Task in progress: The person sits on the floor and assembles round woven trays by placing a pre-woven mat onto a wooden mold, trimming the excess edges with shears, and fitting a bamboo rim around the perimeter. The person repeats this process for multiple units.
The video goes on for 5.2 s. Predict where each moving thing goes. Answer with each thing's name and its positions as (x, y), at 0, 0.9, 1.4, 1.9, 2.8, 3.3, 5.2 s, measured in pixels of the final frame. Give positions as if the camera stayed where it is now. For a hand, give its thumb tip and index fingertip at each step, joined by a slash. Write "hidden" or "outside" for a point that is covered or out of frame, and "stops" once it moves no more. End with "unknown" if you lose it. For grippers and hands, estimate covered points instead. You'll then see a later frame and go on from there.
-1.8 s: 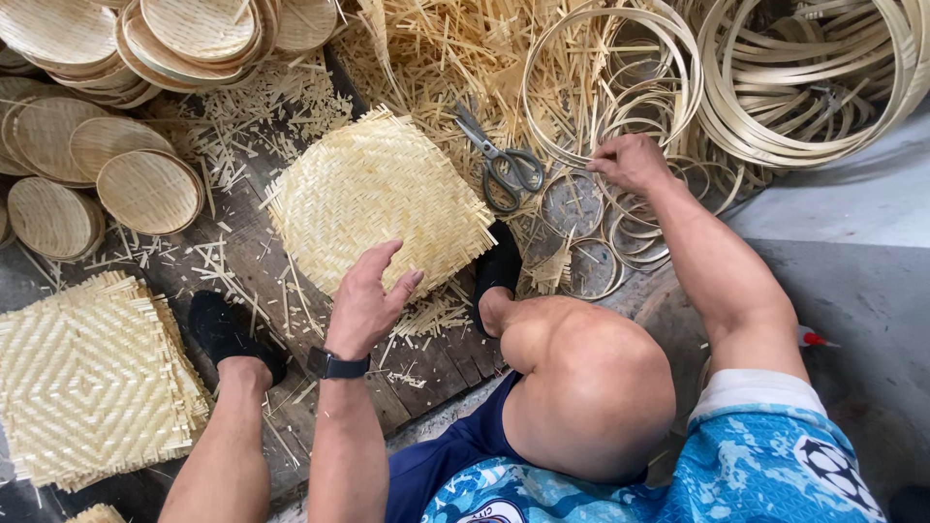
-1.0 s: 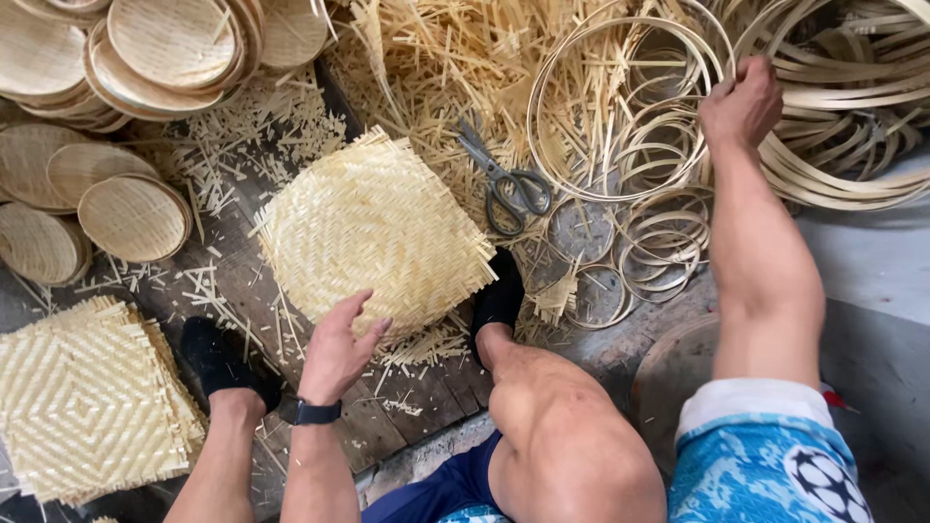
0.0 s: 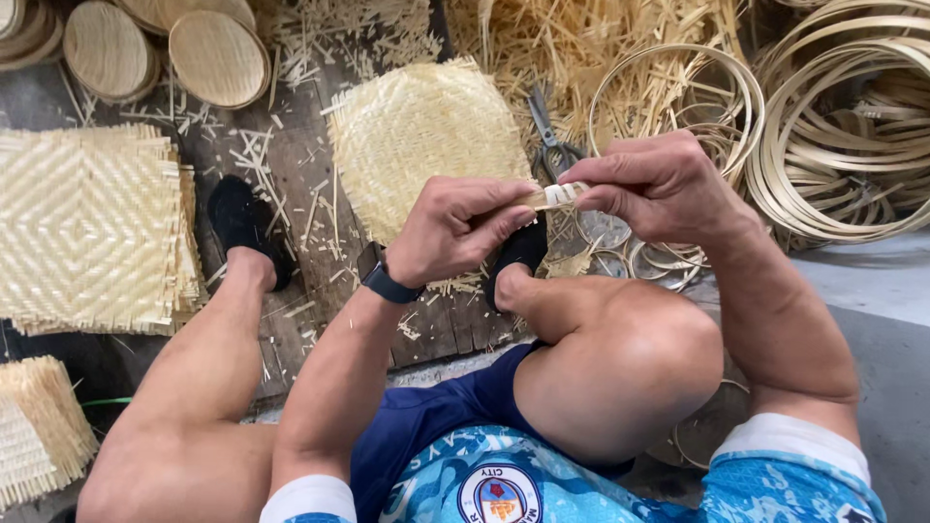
bamboo hoop with white binding: (559, 196) (545, 223) (507, 221) hidden hidden hidden hidden
bamboo hoop: hidden hidden hidden hidden (526, 97) (495, 182) hidden
left hand: (526, 218)/(532, 193) (520, 219)/(525, 196) (453, 166)/(437, 129) (361, 116)/(345, 88) (379, 86)/(409, 90) (464, 227)/(464, 161) (408, 151)/(389, 118)
right hand: (578, 202)/(570, 177) (557, 215)/(554, 191) (581, 182)/(575, 174) unknown

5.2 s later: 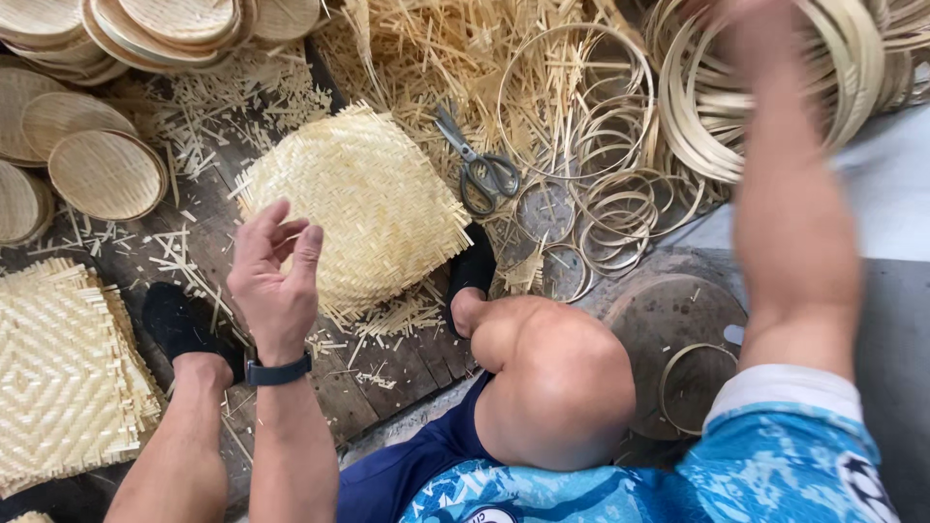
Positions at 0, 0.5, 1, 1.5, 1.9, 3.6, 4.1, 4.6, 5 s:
bamboo hoop: (577, 102) (582, 76) (388, 143) (348, 224) (401, 281) hidden hidden hidden hidden
bamboo hoop: hidden hidden hidden hidden hidden hidden (709, 127) (799, 105) (468, 143)
left hand: (316, 230)/(288, 203) (332, 232)/(314, 207) (275, 178)/(309, 140) (353, 275)/(285, 247) (409, 292)/(386, 265) (322, 239)/(284, 204) (351, 244)/(332, 212) (384, 252)/(371, 219) (296, 193)/(330, 167)
right hand: (633, 47)/(642, 18) (588, 145)/(591, 147) (508, 222)/(517, 176) (456, 235)/(438, 220) (446, 266)/(423, 245) (701, 29)/(717, 14) (642, 184)/(637, 176) outside (542, 260)/(540, 255)

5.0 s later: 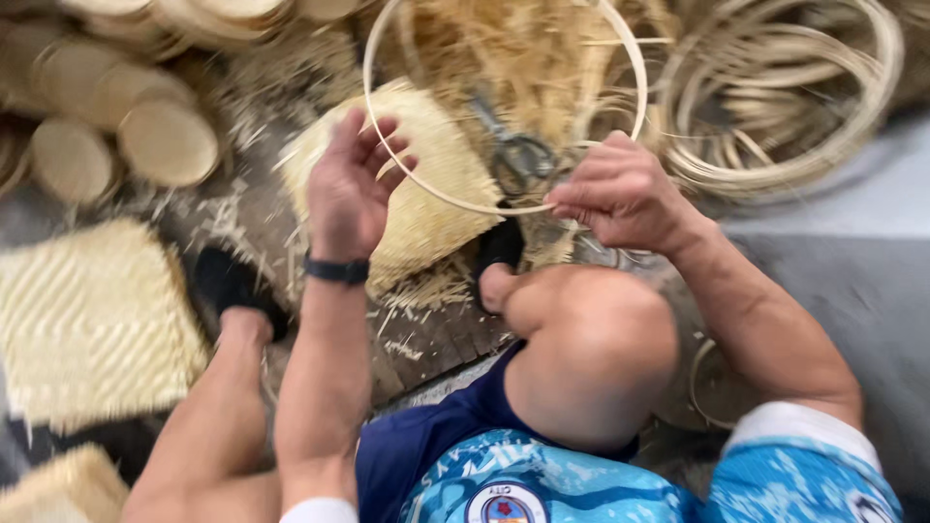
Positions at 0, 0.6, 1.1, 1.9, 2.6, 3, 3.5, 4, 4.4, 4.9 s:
bamboo hoop: (504, 90) (337, 173) (339, 227) (349, 162) (290, 171) (316, 171) (337, 179) (350, 181) stops
left hand: (341, 130)/(373, 114) (297, 176)/(315, 155) (435, 228)/(432, 196) (463, 250)/(457, 228) (263, 185)/(294, 197) (300, 216)/(285, 206) (309, 231)/(304, 222) (311, 221)/(302, 213) (312, 221)/(304, 216) (307, 222)/(295, 215)
right hand: (567, 210)/(566, 204) (521, 91)/(505, 93) (485, 205)/(470, 180) (542, 8)/(520, 24) (485, 30)/(474, 79) (442, 126)/(440, 115) (436, 132)/(438, 127) (443, 143)/(443, 140) stops

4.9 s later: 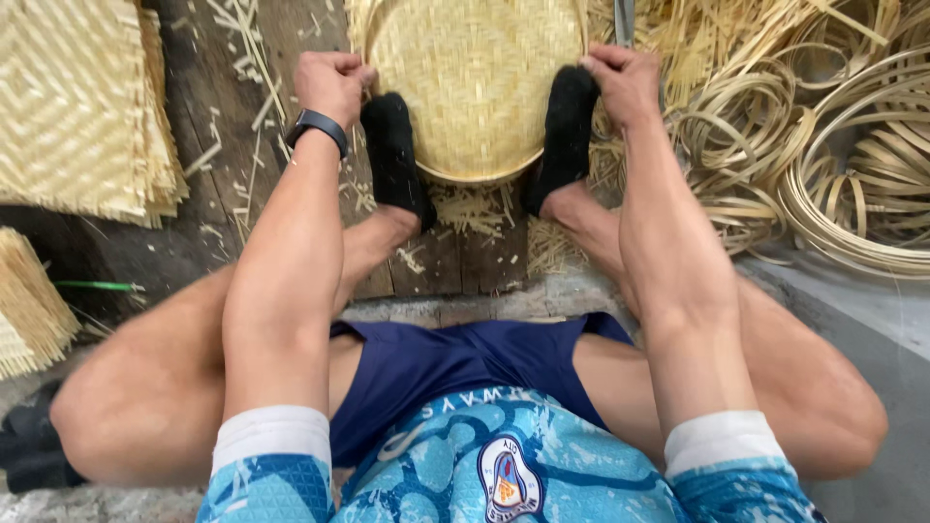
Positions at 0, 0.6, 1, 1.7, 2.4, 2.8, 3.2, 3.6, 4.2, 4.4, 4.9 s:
bamboo hoop: (477, 73) (497, 29) (523, 4) (563, 33) (553, 55) (535, 170) (535, 170) (501, 104) (476, 119) (488, 121) (539, 138)
woven bamboo mat: (477, 76) (477, 76) (477, 76) (477, 76) (477, 76) (477, 76) (477, 76) (482, 95) (461, 123) (467, 126) (482, 144)
round wooden mold: hidden hidden hidden hidden hidden hidden hidden (483, 99) (462, 123) (468, 125) (485, 144)
left hand: (366, 66)/(354, 47) outside outside outside outside (385, 39)/(375, 39) (369, 89)/(379, 113) (303, 85)/(347, 67) (436, 128)/(371, 113) (450, 162)/(395, 115) (486, 139)/(435, 87)
right hand: (585, 55)/(590, 45) (433, 174)/(430, 123) outside outside/(580, 14) outside (740, 72)/(751, 87) (612, 154)/(620, 147) (655, 86)/(600, 86) (506, 128)/(531, 66) (489, 124)/(466, 53) (612, 120)/(624, 108)

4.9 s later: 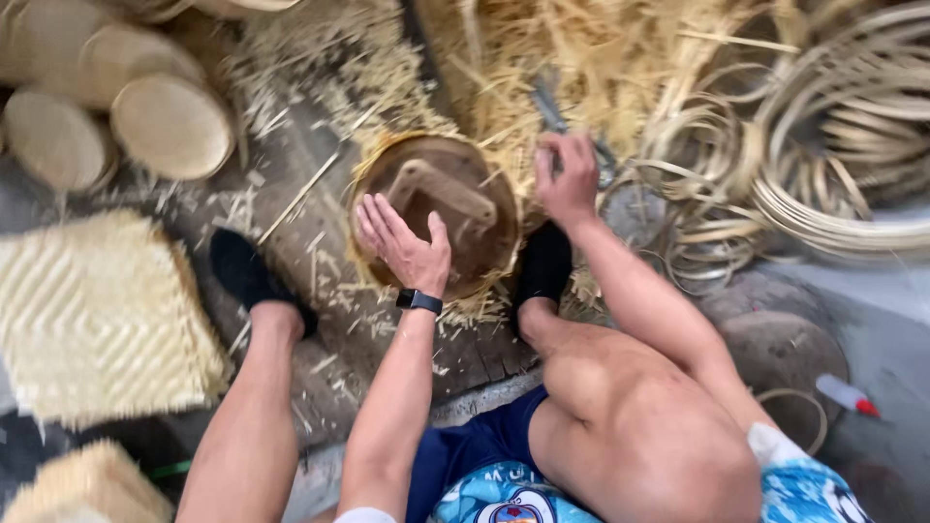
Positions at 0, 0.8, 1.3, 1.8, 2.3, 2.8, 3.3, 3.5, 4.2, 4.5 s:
bamboo hoop: (434, 216) (432, 187) (418, 188) (417, 191) (422, 201) (412, 200) (411, 200) (409, 199) (407, 205) (399, 207)
woven bamboo mat: (434, 216) (425, 195) (419, 194) (424, 196) (429, 205) (419, 204) (418, 204) (416, 204) (412, 209) (410, 215)
round wooden mold: (434, 216) (426, 194) (419, 193) (423, 195) (428, 205) (418, 204) (417, 203) (415, 203) (411, 208) (409, 214)
metal shears: (559, 131) (535, 184) (512, 154) (510, 144) (514, 151) (496, 142) (494, 141) (515, 149) (491, 144) (497, 145)
left hand: (435, 212)/(374, 190) (481, 206)/(443, 154) (474, 217)/(441, 158) (469, 232)/(450, 166) (453, 261)/(475, 200) (487, 216)/(433, 179) (471, 251)/(437, 197) (464, 265)/(445, 203) (440, 281)/(442, 227) (465, 212)/(393, 180)
right hand: (541, 153)/(545, 140) (532, 212)/(563, 186) (525, 175)/(550, 153) (524, 152)/(543, 144) (534, 169)/(549, 149) (515, 169)/(534, 140) (508, 148)/(528, 139) (526, 163)/(555, 147) (521, 153)/(529, 147) (515, 171)/(539, 139)

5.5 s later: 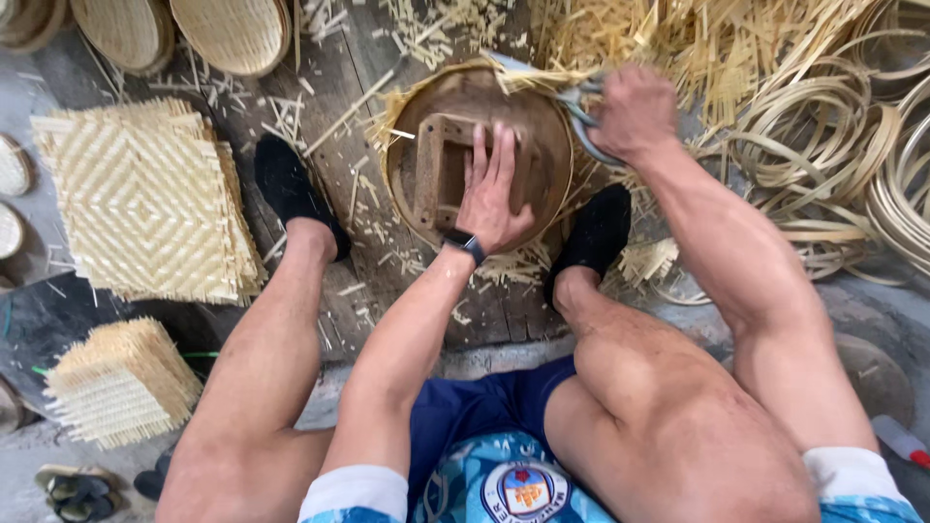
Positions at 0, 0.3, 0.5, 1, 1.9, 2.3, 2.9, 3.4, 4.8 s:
bamboo hoop: (478, 158) (481, 160) (478, 160) (478, 162) (478, 163) (479, 167) (478, 171) (479, 173) (488, 123)
woven bamboo mat: (478, 158) (481, 160) (478, 160) (478, 162) (478, 163) (479, 167) (478, 171) (479, 173) (488, 123)
round wooden mold: (478, 158) (481, 160) (478, 160) (478, 162) (478, 163) (479, 167) (478, 171) (479, 173) (488, 123)
metal shears: (567, 92) (560, 91) (583, 97) (591, 96) (587, 98) (582, 95) (607, 62) (632, 84) (637, 79)
left hand: (522, 211)/(502, 129) (513, 223)/(522, 144) (505, 227)/(527, 159) (542, 186)/(486, 137) (515, 228)/(504, 157) (497, 245)/(509, 169) (487, 245)/(507, 190) (498, 84)/(489, 81) (474, 229)/(458, 222)
right hand: (595, 103)/(617, 89) (594, 104)/(622, 86) (623, 111)/(638, 118) (625, 101)/(627, 98) (612, 100)/(633, 99) (605, 110)/(643, 115) (627, 89)/(630, 82) (617, 151)/(674, 96) (575, 168)/(578, 161)

